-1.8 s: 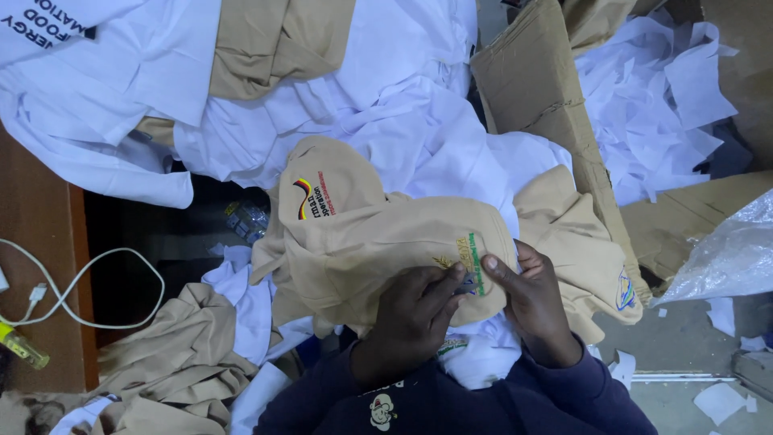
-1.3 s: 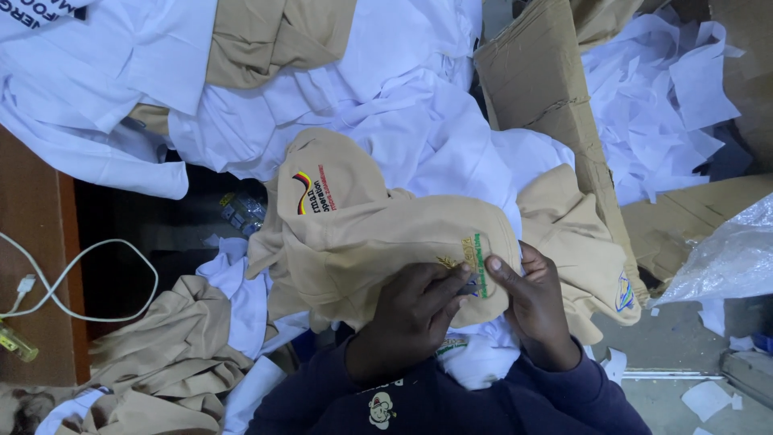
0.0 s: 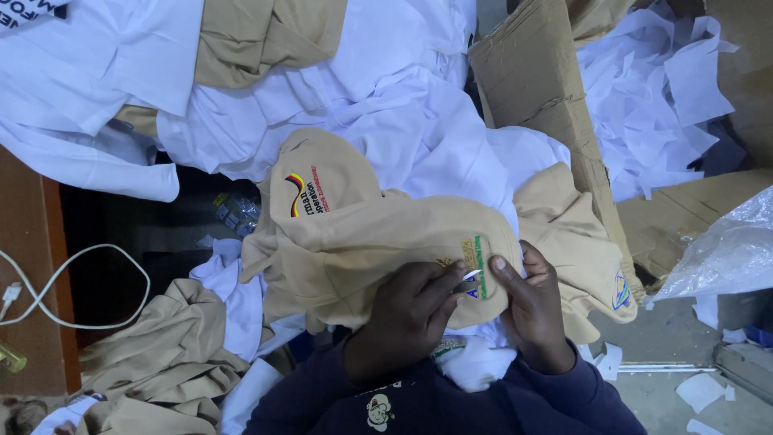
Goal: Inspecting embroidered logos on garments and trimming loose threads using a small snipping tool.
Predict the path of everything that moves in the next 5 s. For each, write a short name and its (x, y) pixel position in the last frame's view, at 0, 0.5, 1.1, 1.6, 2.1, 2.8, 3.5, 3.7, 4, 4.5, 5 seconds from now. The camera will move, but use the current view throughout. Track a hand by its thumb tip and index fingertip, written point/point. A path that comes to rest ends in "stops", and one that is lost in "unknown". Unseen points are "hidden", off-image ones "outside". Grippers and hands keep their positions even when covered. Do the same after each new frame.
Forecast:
small metal thread snips: (465, 282) (467, 283) (469, 281) (465, 284) (466, 282) (456, 276) (461, 283) (455, 280) (455, 283) (446, 273) (449, 278)
left hand: (457, 296)/(463, 264) (464, 294)/(469, 268) (465, 294)/(471, 266) (454, 285)/(470, 270) (455, 288)/(472, 268) (457, 296)/(455, 264) (462, 296)/(456, 267) (457, 294)/(460, 271) (454, 296)/(449, 271) (448, 288)/(437, 257) (445, 292)/(443, 269)
right hand: (496, 259)/(489, 240) (493, 259)/(479, 242) (493, 259)/(482, 247) (492, 262)/(481, 247) (494, 262)/(485, 251) (500, 249)/(498, 248) (496, 244)/(471, 232) (496, 245)/(471, 234) (481, 256)/(463, 241) (485, 276)/(480, 257) (496, 279)/(496, 262)

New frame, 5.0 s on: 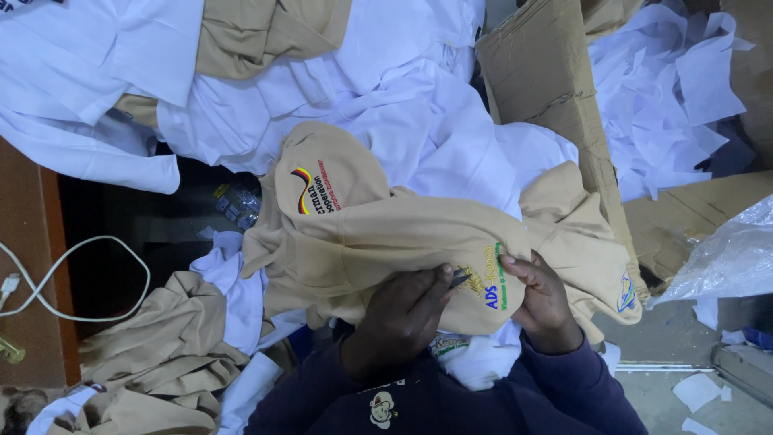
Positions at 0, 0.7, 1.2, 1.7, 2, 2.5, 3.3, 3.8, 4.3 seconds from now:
left hand: (451, 292)/(450, 269) (454, 294)/(445, 265) (448, 288)/(440, 261) (444, 290)/(433, 266) (443, 285)/(439, 264) (444, 291)/(437, 267) (444, 287)/(439, 265) (455, 300)/(450, 271) (469, 293)/(459, 264)
right hand: (502, 278)/(502, 262) (510, 266)/(484, 243) (508, 264)/(487, 236) (514, 260)/(480, 250) (515, 263)/(482, 248) (514, 260)/(484, 248) (513, 259)/(478, 246) (506, 262)/(486, 237) (499, 278)/(500, 261)

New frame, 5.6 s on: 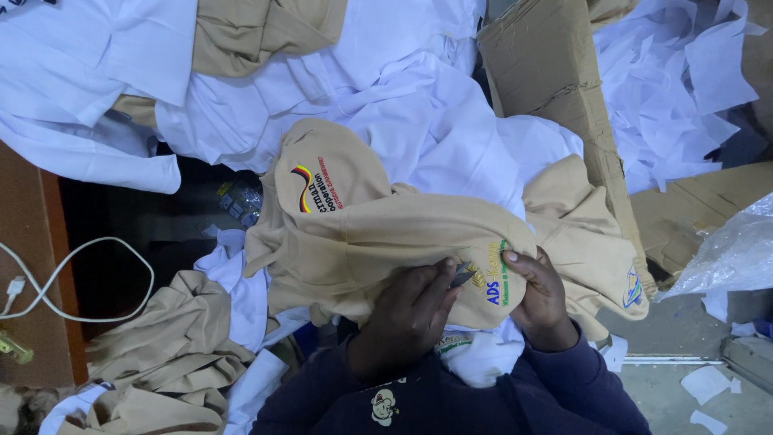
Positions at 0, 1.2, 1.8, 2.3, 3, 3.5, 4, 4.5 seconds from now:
right hand: (497, 277)/(506, 258) (503, 257)/(487, 239) (500, 278)/(508, 261) (506, 249)/(491, 238) (505, 254)/(495, 256) (506, 248)/(488, 240) (502, 249)/(485, 238) (502, 267)/(495, 256)

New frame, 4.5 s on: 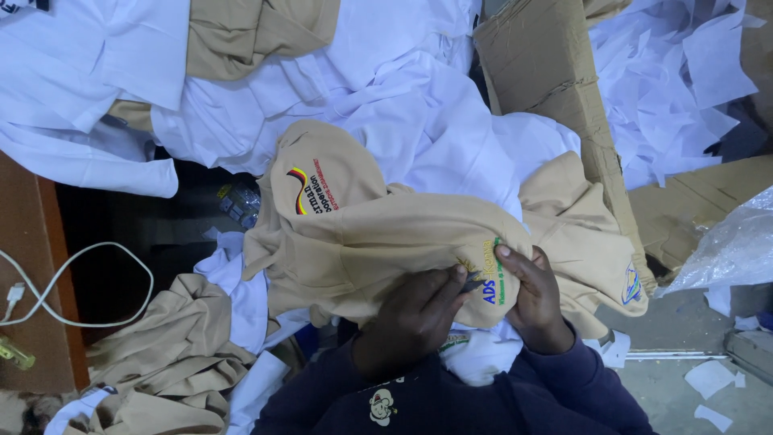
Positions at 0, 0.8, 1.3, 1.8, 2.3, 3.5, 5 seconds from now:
small metal thread snips: (469, 283) (463, 280) (465, 279) (465, 278) (465, 274) (470, 287) (444, 272)
left hand: (469, 296)/(462, 269) (455, 291)/(458, 273) (460, 290)/(458, 269) (462, 294)/(461, 266) (454, 288)/(461, 266) (468, 301)/(466, 275) (444, 285)/(438, 258)
right hand: (500, 265)/(493, 254) (500, 249)/(492, 250) (499, 250)/(481, 238) (494, 274)/(499, 254) (501, 250)/(484, 240) (496, 246)/(478, 240) (506, 245)/(502, 250)

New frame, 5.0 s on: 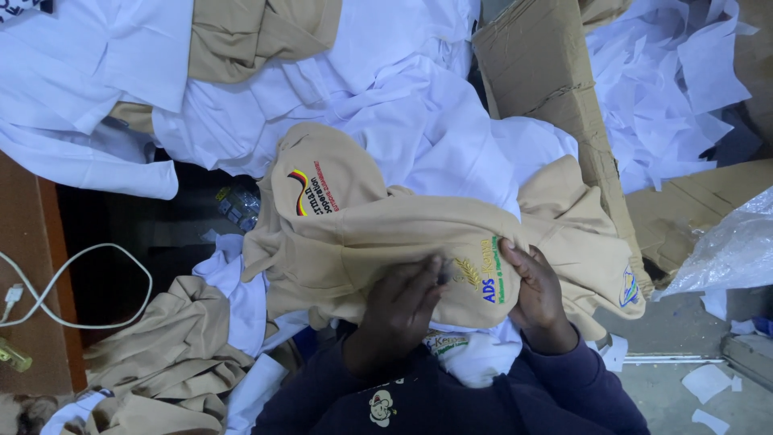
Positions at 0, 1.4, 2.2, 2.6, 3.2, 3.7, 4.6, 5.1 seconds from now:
left hand: (442, 286)/(436, 259) (429, 290)/(431, 263) (430, 288)/(433, 263) (434, 279)/(442, 262) (433, 279)/(442, 262) (433, 290)/(438, 266) (432, 291)/(440, 269) (437, 290)/(449, 270)
right hand: (504, 247)/(500, 252) (488, 278)/(494, 252) (495, 250)/(476, 232) (485, 285)/(497, 251) (495, 256)/(480, 238) (495, 248)/(470, 227) stops

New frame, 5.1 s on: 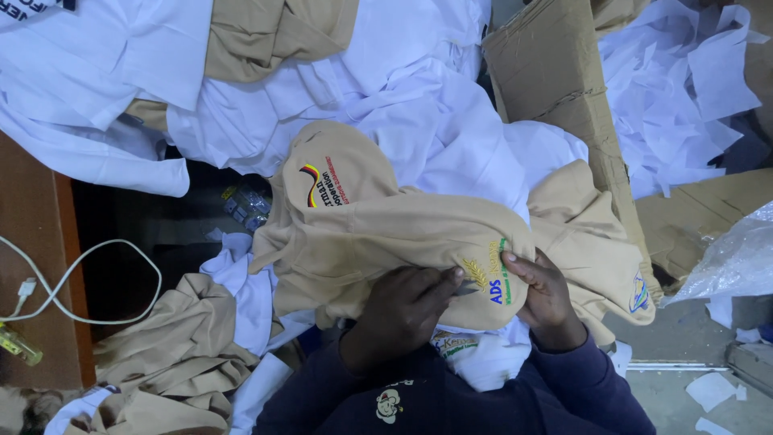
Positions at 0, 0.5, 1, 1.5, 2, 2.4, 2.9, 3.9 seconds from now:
small metal thread snips: (464, 288) (462, 281) (491, 285) (482, 285) (487, 267) (488, 268) (493, 264) (487, 267)
left hand: (449, 293)/(462, 273) (436, 291)/(460, 270) (483, 298)/(489, 271) (476, 295)/(485, 266) (477, 283)/(485, 255) (481, 281)/(489, 253) (479, 274)/(497, 256) (482, 279)/(492, 256)
right hand: (504, 257)/(478, 233) (505, 260)/(479, 235) (524, 259)/(504, 234) (517, 249)/(506, 240) (518, 254)/(504, 246) (518, 254)/(501, 248) (517, 249)/(509, 259) (518, 243)/(511, 256)

